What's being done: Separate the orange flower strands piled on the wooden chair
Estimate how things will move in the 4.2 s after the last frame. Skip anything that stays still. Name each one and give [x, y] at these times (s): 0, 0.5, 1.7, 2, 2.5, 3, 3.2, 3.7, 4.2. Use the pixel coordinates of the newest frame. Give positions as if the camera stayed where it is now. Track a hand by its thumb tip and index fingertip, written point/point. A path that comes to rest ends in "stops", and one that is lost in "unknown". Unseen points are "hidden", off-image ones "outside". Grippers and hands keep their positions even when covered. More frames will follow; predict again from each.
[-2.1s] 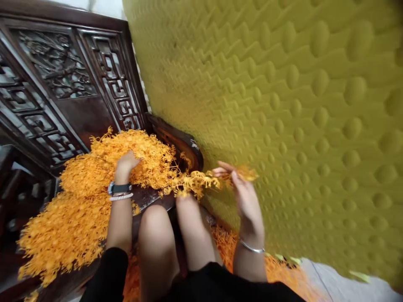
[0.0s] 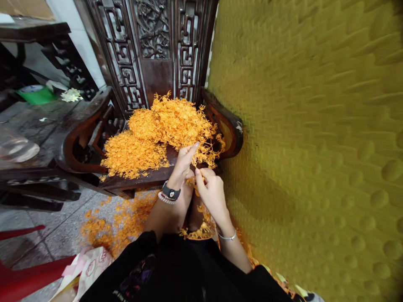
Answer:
branching orange flower strand: [200, 193] [220, 204] [198, 191] [194, 196] [207, 194] [205, 192] [205, 193] [195, 191] [184, 189]
left hand: [197, 139]/[189, 151] [148, 138]/[144, 143] [186, 188]/[187, 186] [168, 166]/[173, 177] [142, 140]/[139, 145] [138, 143]/[137, 139] [141, 142]/[143, 144] [159, 148]/[165, 142] [178, 155]/[174, 171]
right hand: [197, 175]/[197, 187] [228, 176]/[219, 180] [199, 192]/[200, 188] [193, 189]/[195, 199] [204, 202]/[208, 192] [206, 190]/[208, 190] [205, 190]/[209, 194] [194, 187]/[196, 191] [182, 193]/[178, 197]

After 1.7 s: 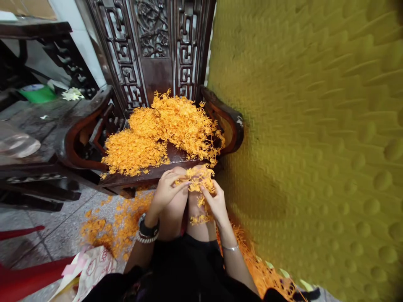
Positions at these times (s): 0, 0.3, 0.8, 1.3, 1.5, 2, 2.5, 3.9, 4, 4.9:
branching orange flower strand: [200, 185] [196, 188] [208, 186] [206, 184] [206, 185] [197, 184] [185, 182] [185, 179] [182, 179] [179, 146]
left hand: [187, 182]/[188, 180] [169, 160]/[174, 171] [142, 137]/[139, 142] [138, 140]/[137, 136] [141, 139]/[143, 141] [160, 142]/[165, 137] [179, 149]/[175, 166] [183, 123]/[177, 138] [181, 123]/[175, 137] [154, 113]/[165, 128]
right hand: [200, 186]/[201, 182] [194, 181]/[196, 192] [205, 194]/[209, 185] [207, 182]/[210, 183] [206, 182]/[211, 187] [195, 179]/[197, 184] [184, 185]/[180, 190] [187, 179]/[192, 192] [183, 179]/[188, 191] [163, 126]/[169, 135]

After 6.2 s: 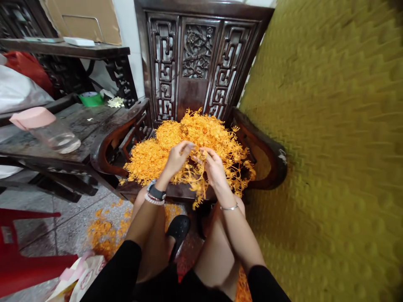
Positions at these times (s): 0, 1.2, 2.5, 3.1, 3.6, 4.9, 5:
branching orange flower strand: [196, 174] [190, 182] [205, 156] [231, 172] hidden [246, 249] [272, 229]
left hand: [188, 144]/[193, 145] [172, 136]/[173, 145] [171, 143]/[172, 138] [199, 185]/[200, 189] [141, 193]/[147, 195] [177, 221]/[182, 214] [146, 193]/[159, 188]
right hand: [203, 152]/[202, 151] [187, 163]/[188, 176] [206, 137]/[204, 145] [233, 163]/[218, 175] unknown

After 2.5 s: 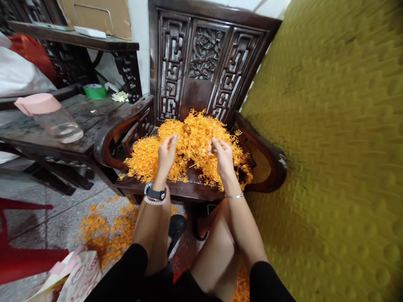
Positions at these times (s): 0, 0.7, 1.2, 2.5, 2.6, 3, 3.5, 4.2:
branching orange flower strand: [210, 155] [242, 169] hidden [249, 246] [275, 227] [256, 251] [246, 258] [227, 261]
left hand: [176, 140]/[177, 136] [209, 180]/[208, 185] [147, 186]/[152, 189] [183, 215]/[187, 210] [152, 187]/[164, 183] [165, 152]/[156, 145] [248, 236]/[254, 209] [205, 220]/[200, 229]
right hand: [213, 137]/[210, 144] [247, 160]/[232, 170] unknown

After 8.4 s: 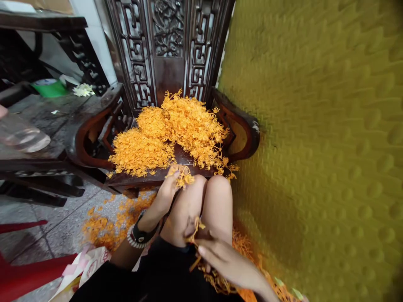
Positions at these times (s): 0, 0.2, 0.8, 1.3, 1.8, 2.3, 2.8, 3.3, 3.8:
branching orange flower strand: [205, 252] [209, 229] [208, 257] [198, 255] stops
small orange flower sprig: [183, 175] [186, 176] [183, 174] [192, 183] [196, 187] [194, 197] [150, 187] [145, 176] [179, 187]
left hand: [179, 170]/[181, 171] [183, 171]/[183, 175] [175, 169]/[176, 168] [190, 178]/[188, 181] [158, 166]/[168, 176] [188, 194]/[181, 213] [142, 176]/[152, 193] [147, 174]/[150, 187] [169, 181]/[173, 199]
right hand: [203, 247]/[192, 236] [222, 244]/[214, 231] [201, 246]/[202, 251] [194, 179]/[194, 186] [205, 173]/[212, 191] [202, 164]/[212, 182] [155, 141]/[160, 140] [140, 170]/[158, 179] [195, 166]/[199, 187]

